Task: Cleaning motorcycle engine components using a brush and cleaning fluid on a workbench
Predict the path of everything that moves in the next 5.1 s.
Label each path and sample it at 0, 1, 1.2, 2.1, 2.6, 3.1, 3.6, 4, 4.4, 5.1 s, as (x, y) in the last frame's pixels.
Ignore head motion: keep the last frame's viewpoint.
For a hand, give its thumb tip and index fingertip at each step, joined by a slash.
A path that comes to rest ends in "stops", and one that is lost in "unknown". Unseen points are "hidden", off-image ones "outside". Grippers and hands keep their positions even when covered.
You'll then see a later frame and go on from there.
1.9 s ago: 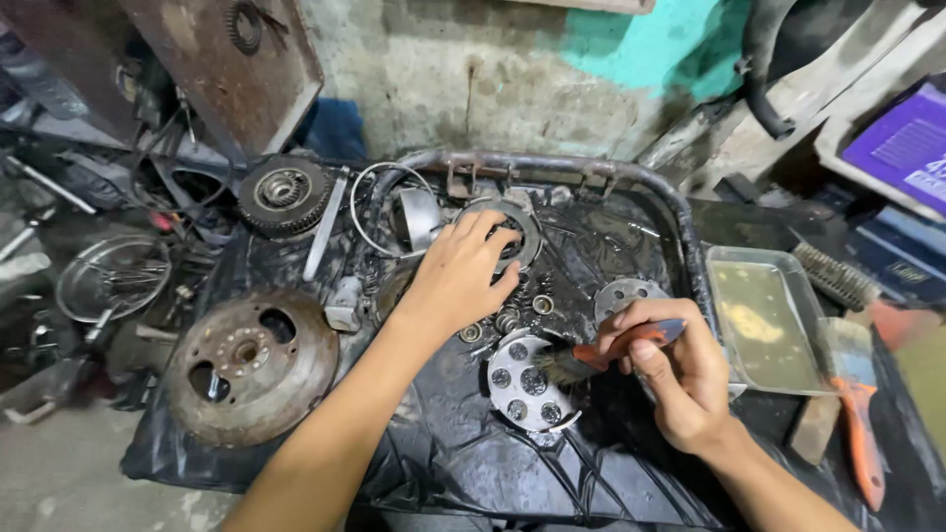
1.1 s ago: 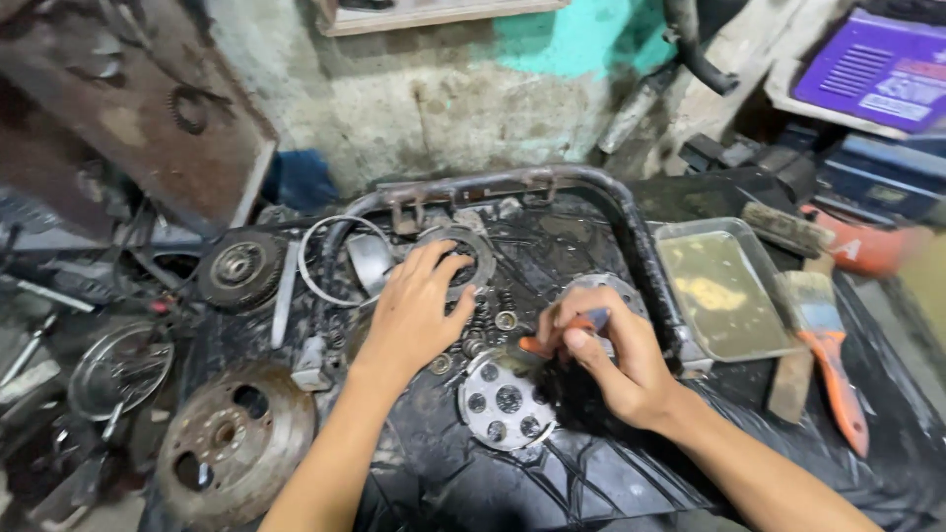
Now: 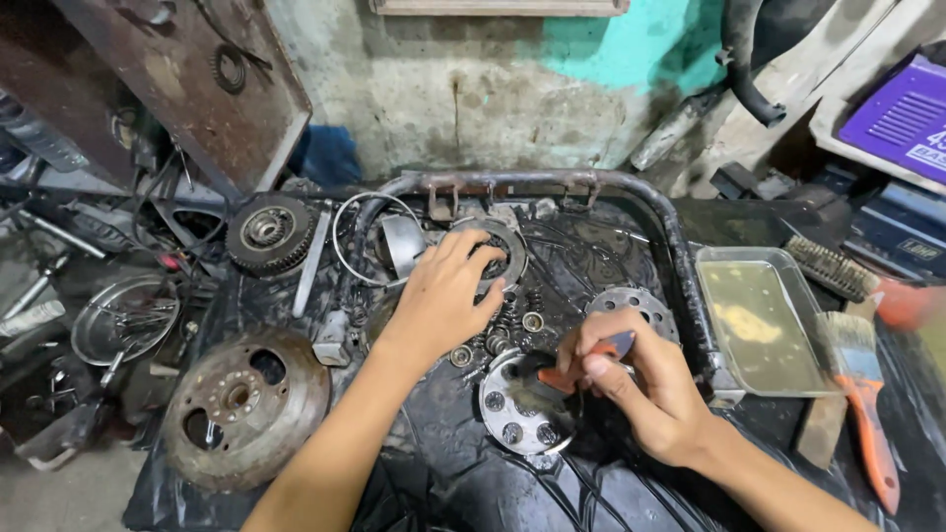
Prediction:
small orange paintbrush with pale bristles: (569, 372) (575, 340) (569, 358) (572, 354) (569, 340) (572, 340) (578, 341) (564, 357) (558, 362) (554, 360)
right hand: (597, 363)/(585, 357) (614, 313)/(600, 306) (602, 322)/(587, 319) (603, 317)/(590, 313) (599, 305)/(597, 290) (604, 304)/(603, 300) (608, 302)/(607, 308) (593, 319)/(588, 322) (585, 315)/(577, 310) (583, 333)/(577, 320)

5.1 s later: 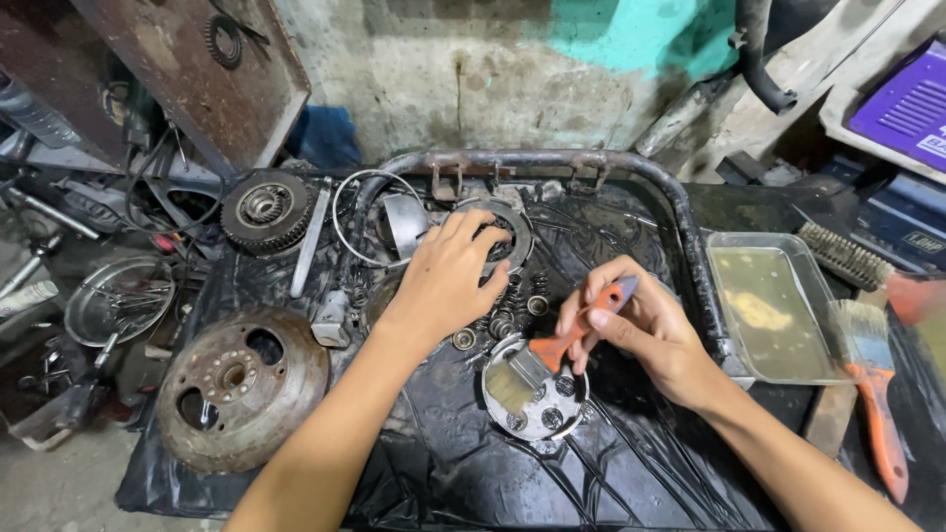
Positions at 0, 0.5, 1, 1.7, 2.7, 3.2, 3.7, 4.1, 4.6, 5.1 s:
small orange paintbrush with pale bristles: (562, 341) (559, 349) (575, 358) (572, 347) (576, 358) (579, 364) (572, 360) (574, 357) (568, 357) (582, 360)
right hand: (593, 314)/(586, 301) (591, 317)/(576, 311) (613, 319)/(605, 316) (605, 309)/(590, 292) (604, 323)/(594, 306) (604, 331)/(596, 312) (595, 319)/(593, 305) (603, 316)/(601, 302) (597, 318)/(596, 304) (606, 318)/(603, 303)

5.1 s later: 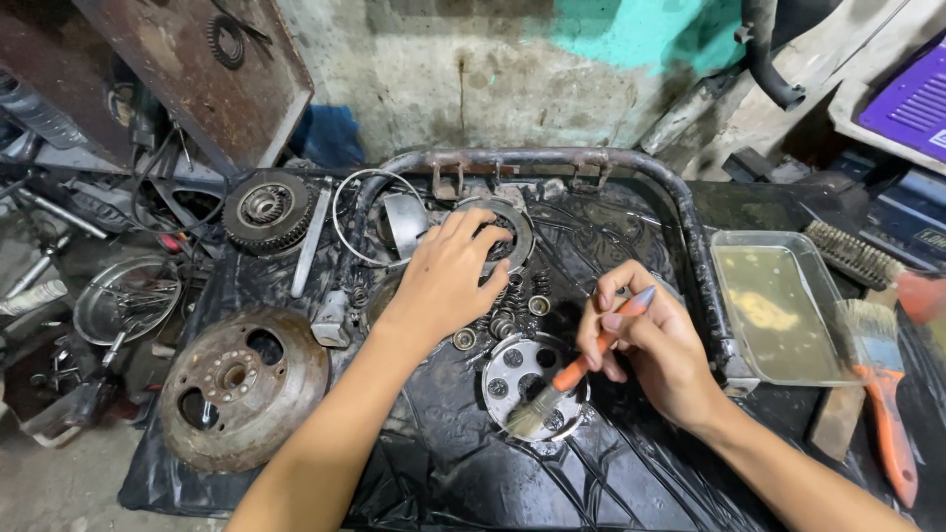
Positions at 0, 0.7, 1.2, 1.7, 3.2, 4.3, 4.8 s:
small orange paintbrush with pale bristles: (582, 362) (567, 340) (568, 336) (584, 336) (596, 353) (588, 344) (587, 332)
right hand: (606, 320)/(603, 304) (603, 310)/(598, 299) (606, 306)/(601, 292) (622, 304)/(618, 287) (627, 308)/(616, 283) (619, 304)/(618, 289) (629, 297)/(629, 280)

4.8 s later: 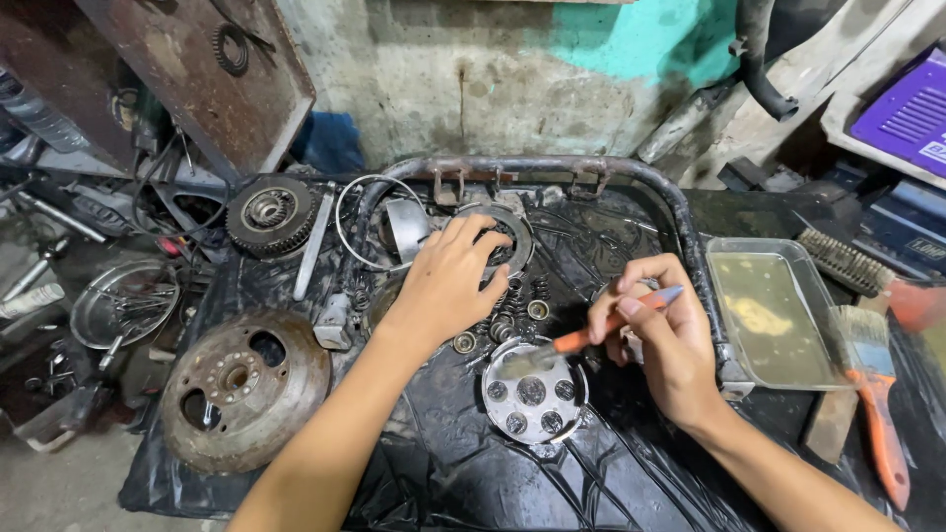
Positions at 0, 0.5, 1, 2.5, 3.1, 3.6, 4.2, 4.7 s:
small orange paintbrush with pale bristles: (585, 335) (599, 344) (595, 351) (583, 356) (600, 366) (582, 341) (585, 338) (573, 343)
right hand: (627, 301)/(627, 285) (633, 303)/(634, 288) (624, 309)/(624, 296) (616, 308)/(616, 302) (623, 314)/(618, 297) (618, 302)/(616, 289) (625, 299)/(621, 286) (608, 329)/(599, 321)

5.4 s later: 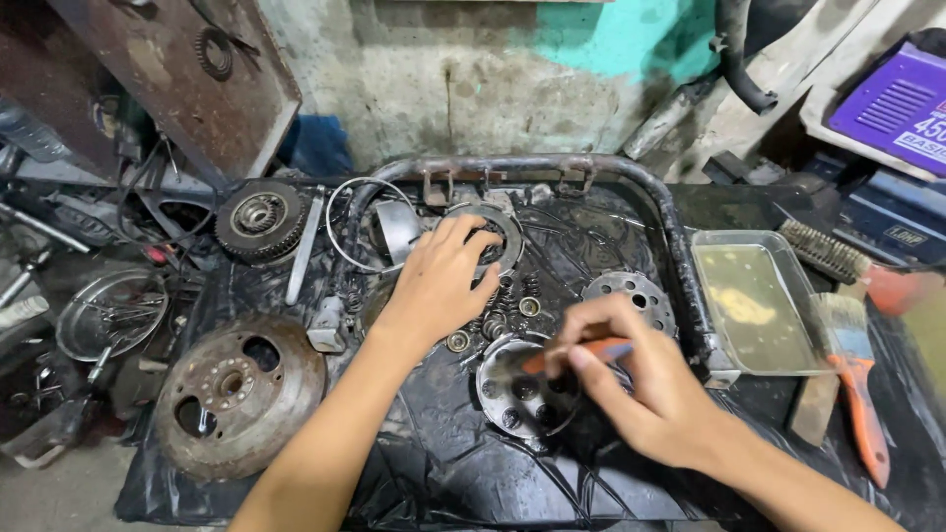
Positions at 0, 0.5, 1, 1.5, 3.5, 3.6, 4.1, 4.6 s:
small orange paintbrush with pale bristles: (559, 358) (555, 355) (836, 363) (897, 366) (844, 391) stops
wide orange paintbrush with dark bristles: (856, 380) (856, 380) (856, 380) (856, 380) hidden (753, 358) (512, 399) (514, 367)
right hand: (580, 358)/(565, 351) (577, 354)/(566, 345) (783, 321)/(774, 312) (934, 411)/(930, 381) unknown

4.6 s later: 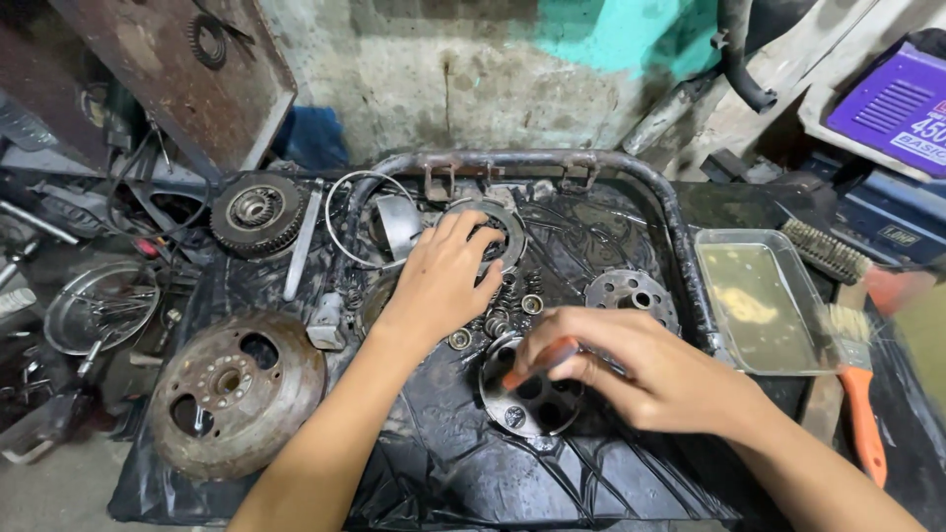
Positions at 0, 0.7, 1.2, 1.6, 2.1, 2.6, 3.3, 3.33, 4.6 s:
wide orange paintbrush with dark bristles: (529, 369) (530, 373) (564, 350) (560, 350) (563, 333) (696, 292) (650, 281) (645, 280) (683, 265)
small round metal spring cap: (532, 304) (532, 304) (532, 304) (532, 304) (532, 304) (534, 304) (539, 294) (541, 292) (557, 267)
left hand: (498, 263)/(498, 238) (497, 263)/(496, 239) (498, 264)/(497, 239) (501, 262)/(499, 238) (514, 261)/(518, 238) (540, 306)/(528, 286) (532, 313)/(524, 288) (534, 310)/(526, 285) (556, 278)/(552, 249)
right hand: (559, 365)/(529, 372) (568, 365)/(544, 370) (578, 324)/(571, 314) (573, 300)/(578, 302) (592, 292)/(590, 287) (764, 251)/(771, 247) (690, 249)/(694, 248) (686, 246)/(690, 245) (763, 233)/(767, 225)

